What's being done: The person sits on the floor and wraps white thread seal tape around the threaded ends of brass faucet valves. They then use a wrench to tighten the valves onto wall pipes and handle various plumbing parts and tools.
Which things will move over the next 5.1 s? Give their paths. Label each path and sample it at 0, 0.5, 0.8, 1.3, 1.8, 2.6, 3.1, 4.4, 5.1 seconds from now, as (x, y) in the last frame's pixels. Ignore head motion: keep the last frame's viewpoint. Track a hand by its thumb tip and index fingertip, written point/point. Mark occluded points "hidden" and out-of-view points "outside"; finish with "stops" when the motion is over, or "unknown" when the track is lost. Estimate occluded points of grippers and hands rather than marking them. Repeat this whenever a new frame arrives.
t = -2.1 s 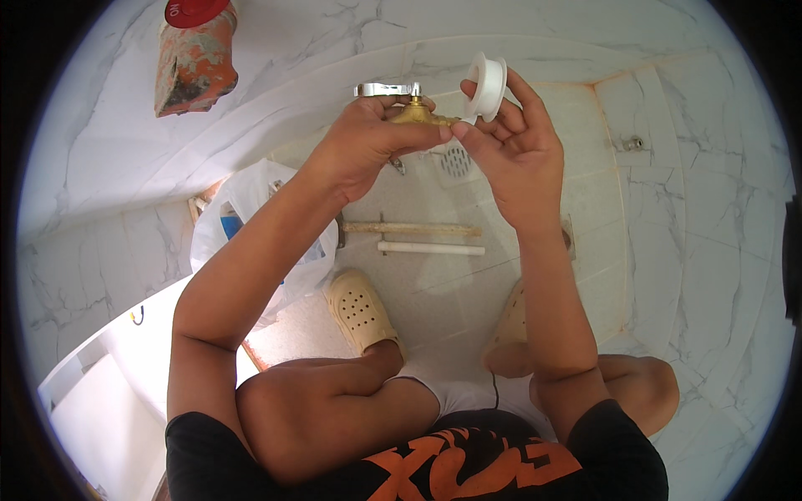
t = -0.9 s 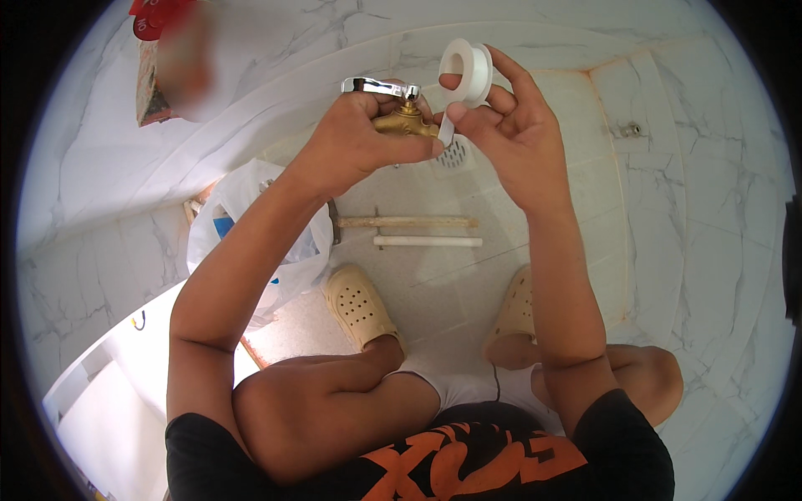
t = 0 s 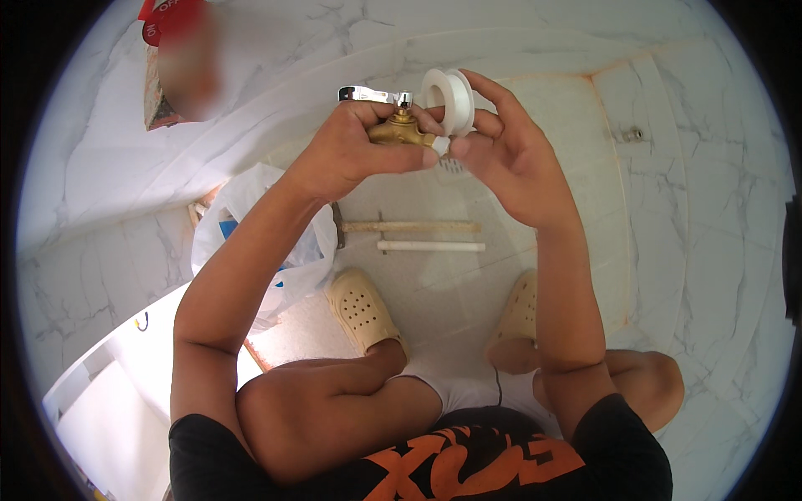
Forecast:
brass faucet with chrome handle: (400, 125) (387, 97) (367, 81) (380, 100) (412, 139) (396, 88) (386, 94) (376, 79) (375, 86)
white thread seal tape roll: (447, 103) (452, 137) (456, 165) (444, 176) (480, 68) (449, 133) (449, 165) (459, 168) (460, 162)
left hand: (431, 158)/(433, 132) (421, 118)/(417, 104) (403, 93)/(397, 82) (404, 115)/(402, 102) (438, 163)/(427, 144) (417, 89)/(428, 87) (423, 98)/(417, 97) (395, 80)/(403, 75) (409, 93)/(404, 84)
right hand: (455, 143)/(461, 77) (428, 155)/(450, 85) (435, 171)/(437, 104) (438, 191)/(413, 145) (484, 52)/(479, 27) (421, 148)/(451, 97) (445, 181)/(433, 127) (435, 162)/(433, 129) (444, 190)/(440, 121)

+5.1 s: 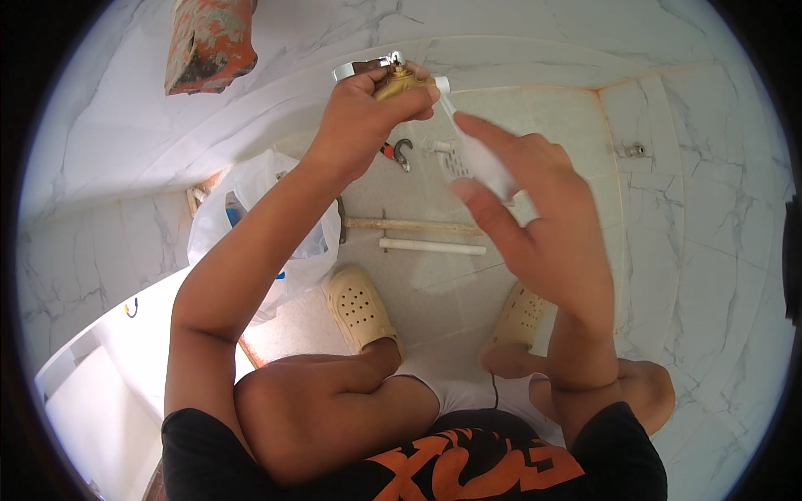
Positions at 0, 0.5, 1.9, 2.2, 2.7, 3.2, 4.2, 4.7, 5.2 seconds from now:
brass faucet with chrome handle: (400, 81) (448, 148) (447, 141) (421, 88) (396, 67) (396, 83) (407, 67) (413, 99) (434, 124)
white thread seal tape roll: (486, 165) (515, 95) (496, 124) (474, 151) (461, 173) (481, 187) (480, 162) (527, 130) (493, 95)
left hand: (435, 92)/(427, 83) (474, 179)/(467, 153) (472, 173)/(466, 147) (458, 99)/(453, 87) (422, 66)/(427, 66) (431, 92)/(427, 83) (446, 72)/(439, 68) (446, 119)/(433, 102) (452, 160)/(445, 131)
right hand: (468, 192)/(470, 124) (497, 69)/(502, 55) (481, 84)/(485, 79) (480, 123)/(466, 111) (444, 181)/(456, 140) (467, 203)/(462, 145) (454, 157)/(465, 117) (505, 137)/(504, 71) (495, 62)/(480, 54)

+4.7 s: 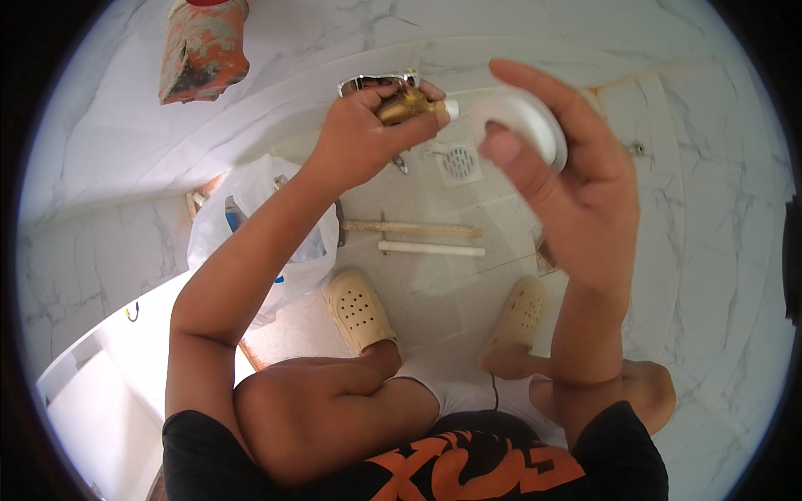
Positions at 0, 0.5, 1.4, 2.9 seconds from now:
brass faucet with chrome handle: (409, 101) (430, 126) (418, 107) (421, 121)
white thread seal tape roll: (520, 130) (487, 96) (472, 155) (500, 116)
left hand: (441, 121)/(429, 104) (447, 162)/(440, 133) (446, 125)/(454, 114) (449, 140)/(430, 128)
right hand: (498, 139)/(496, 72) (487, 63)/(474, 55) (480, 106)/(459, 124) (505, 99)/(498, 73)

